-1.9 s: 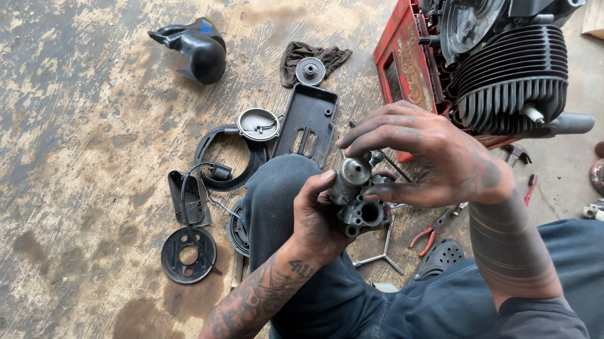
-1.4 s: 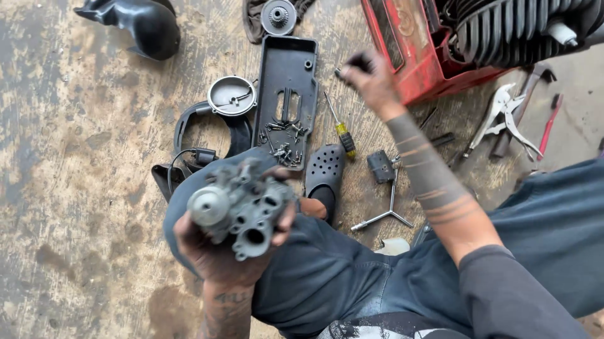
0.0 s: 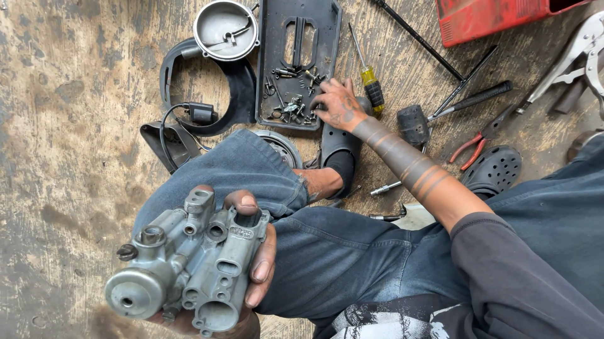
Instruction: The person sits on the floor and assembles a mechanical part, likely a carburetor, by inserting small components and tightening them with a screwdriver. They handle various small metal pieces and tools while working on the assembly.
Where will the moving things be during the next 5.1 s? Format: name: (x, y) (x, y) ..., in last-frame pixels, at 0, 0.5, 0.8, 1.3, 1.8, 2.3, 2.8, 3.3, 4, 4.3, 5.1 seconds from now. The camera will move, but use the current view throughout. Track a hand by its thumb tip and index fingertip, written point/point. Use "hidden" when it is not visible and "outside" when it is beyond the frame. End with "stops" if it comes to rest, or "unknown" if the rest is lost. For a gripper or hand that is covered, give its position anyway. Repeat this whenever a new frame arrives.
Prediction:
grey metal carburetor: hidden hidden hidden (253, 293) (395, 284) (395, 255) (394, 257) (388, 253) (396, 266) (394, 251) (422, 276)
small metal screw: hidden hidden hidden (335, 112) outside hidden hidden hidden (414, 325) (421, 301) (435, 249)
right hand: (315, 110)/(315, 106) (313, 117)/(313, 112) (314, 114)/(315, 108) (345, 118)/(339, 107) outside outside outside/(424, 338) (402, 292)/(421, 293) (444, 324)/(427, 320) (425, 315)/(453, 292) (451, 337)/(529, 308)

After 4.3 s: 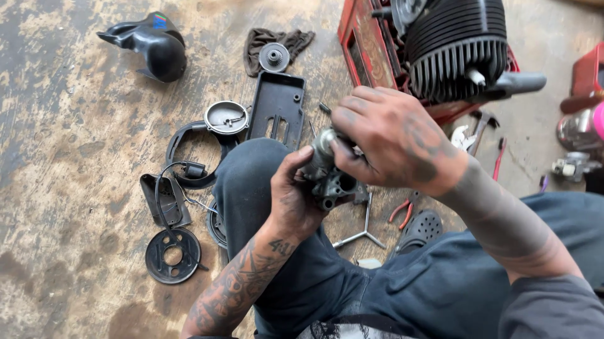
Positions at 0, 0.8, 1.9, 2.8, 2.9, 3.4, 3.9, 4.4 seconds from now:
grey metal carburetor: (332, 171) (341, 159) (366, 147) (354, 157) (352, 155) (321, 149) (317, 150) (315, 147)
small metal screw: (332, 142) (345, 139) hidden (378, 164) (371, 166) (328, 154) (325, 154) (321, 147)
short socket wrench with crossbar: (353, 240) (353, 240) (353, 240) (353, 240) (353, 240) (353, 240) (353, 240) (335, 243)
left hand: (303, 149)/(330, 148) (314, 147)/(344, 136) (368, 157)/(357, 121) (360, 167)/(344, 138) (356, 165)/(343, 136) (323, 149)/(308, 131) (314, 148)/(307, 134) (312, 142)/(305, 133)
right hand: (333, 144)/(343, 126) (345, 151)/(370, 122) (392, 146)/(405, 146) (385, 156)/(377, 171) (393, 151)/(385, 180) (355, 249)/(360, 242) (357, 246)/(364, 249) (344, 239)/(346, 239)

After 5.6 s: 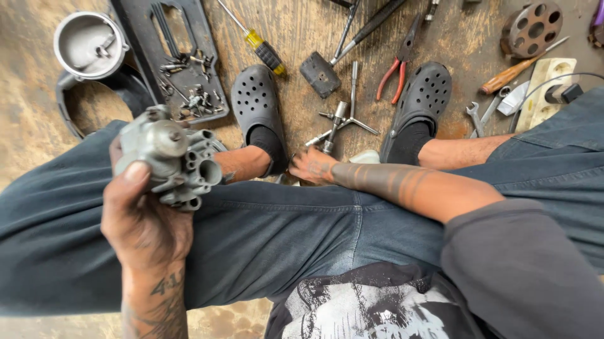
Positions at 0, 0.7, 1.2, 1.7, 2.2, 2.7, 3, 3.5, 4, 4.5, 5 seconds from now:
grey metal carburetor: (168, 158) (188, 172) (180, 161) (176, 155) (181, 148) (184, 145) (170, 154) (176, 151) (168, 158) (167, 157) (163, 154)
small metal screw: (176, 137) (199, 140) (191, 128) (184, 115) (191, 111) (195, 107) (184, 117) (192, 117) (183, 124) stops
black and orange screwdriver: hidden hidden (317, 177) (295, 187) (292, 133) (278, 131) (267, 137) (275, 133) (259, 139) (253, 153) (240, 154)
left hand: (138, 172)/(145, 124) (161, 169)/(156, 133) (150, 153)/(147, 124) (145, 142)/(141, 116) (154, 139)/(152, 113) (153, 134)/(154, 108) (144, 150)/(146, 114) (149, 147)/(153, 114) (138, 157)/(143, 116) (138, 155)/(138, 116) (139, 152)/(134, 114)
right hand: (299, 170)/(294, 165) (294, 181)/(295, 177) (327, 136)/(332, 131) (312, 145)/(319, 144) (317, 109)/(318, 92) (314, 104)/(313, 95) (308, 102)/(313, 99) (327, 103)/(324, 96) (311, 110)/(317, 105) (303, 106)/(318, 109) (323, 122)/(327, 114)

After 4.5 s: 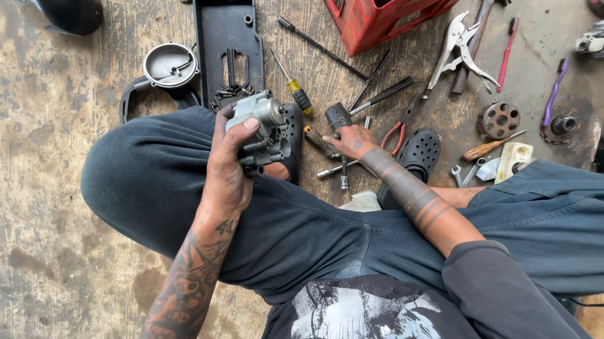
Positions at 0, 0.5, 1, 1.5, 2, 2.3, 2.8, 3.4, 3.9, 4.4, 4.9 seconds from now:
small metal screw: (280, 109) (278, 108) (277, 107) (275, 111) (274, 111) (277, 111) (280, 111) (278, 110) (271, 98) (274, 100) (269, 104)
black and orange screwdriver: (318, 140) (315, 136) (315, 136) (315, 136) (315, 136) (313, 126) (307, 108) (305, 107) (309, 125) (312, 143) (306, 143)
left hand: (253, 120)/(246, 101) (250, 120)/(241, 100) (249, 119)/(241, 98) (244, 123)/(239, 104) (242, 124)/(236, 104) (244, 125)/(239, 104) (246, 123)/(240, 102) (245, 122)/(240, 104) (243, 107)/(238, 96) (246, 110)/(241, 95) (241, 116)/(237, 100)
right hand: (329, 138)/(339, 144) (339, 156)/(343, 151) (338, 162)/(340, 159) (338, 168)/(343, 168) (339, 162)/(343, 157) (345, 159)/(348, 149) (344, 122)/(346, 116) (310, 98)/(310, 95) (289, 110)/(291, 105) (303, 116)/(307, 119) (302, 116)/(302, 117)

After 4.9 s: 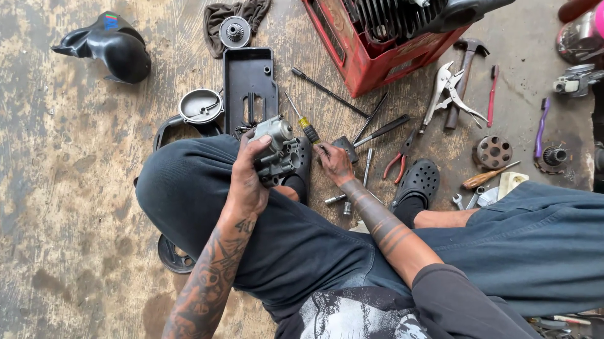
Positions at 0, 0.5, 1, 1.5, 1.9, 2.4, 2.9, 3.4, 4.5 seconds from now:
grey metal carburetor: (275, 149) (282, 146) (277, 150) (276, 148) (275, 141) (283, 149) (285, 160) (284, 157) (290, 159)
small metal screw: (289, 128) (297, 128) (293, 127) (290, 127) (300, 133) (315, 142) (320, 167) (318, 165) (325, 168)
black and orange screwdriver: (320, 151) (325, 148) (325, 144) (325, 139) (380, 107) (471, 114) (470, 163) (464, 162) (472, 167)
left hand: (266, 136)/(263, 125) (273, 136)/(269, 123) (265, 139)/(263, 128) (267, 138)/(263, 124) (275, 144)/(264, 119) (292, 169)/(271, 123) (295, 193)/(266, 129) (292, 191)/(265, 126) (300, 194)/(271, 128)
right hand: (316, 146)/(315, 149) (321, 137)/(320, 142) (315, 150)/(316, 141) (313, 125)/(321, 110) (398, 135)/(358, 71) (500, 137)/(519, 91) (496, 181)/(527, 141) (487, 185)/(519, 152) (491, 194)/(527, 161)

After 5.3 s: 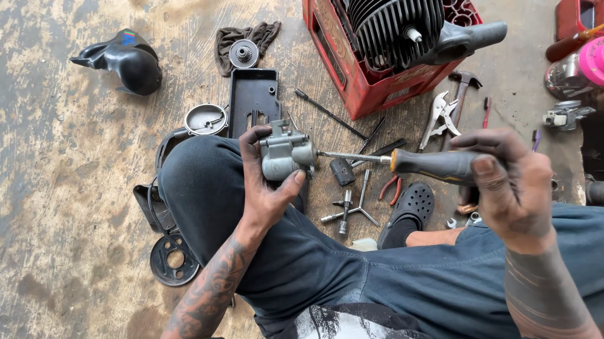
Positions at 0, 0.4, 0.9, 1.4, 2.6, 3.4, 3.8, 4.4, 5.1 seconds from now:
grey metal carburetor: (287, 153) (290, 157) (287, 152) (275, 145) (279, 153) (286, 162) (283, 167) stops
small metal screw: (318, 153) (323, 162) (317, 154) (303, 145) (312, 154) (320, 169) (315, 176) (318, 181) (321, 182)
black and orange screwdriver: (429, 165) (431, 168) (415, 178) (400, 122) (404, 159) (416, 169) (408, 173) (411, 178) (418, 179)
left hand: (299, 177)/(269, 130) (301, 184)/(273, 131) (294, 175)/(272, 126) (282, 166)/(259, 121) (290, 175)/(261, 129) (299, 190)/(271, 137) (295, 196)/(267, 141) (295, 202)/(269, 144) (298, 204)/(273, 143)
right hand: (478, 161)/(458, 146) (483, 160)/(462, 149) (434, 196)/(430, 165) (390, 129)/(399, 104) (426, 184)/(420, 152) (442, 193)/(431, 157) (437, 195)/(419, 162) (440, 200)/(422, 167) (453, 204)/(433, 167)

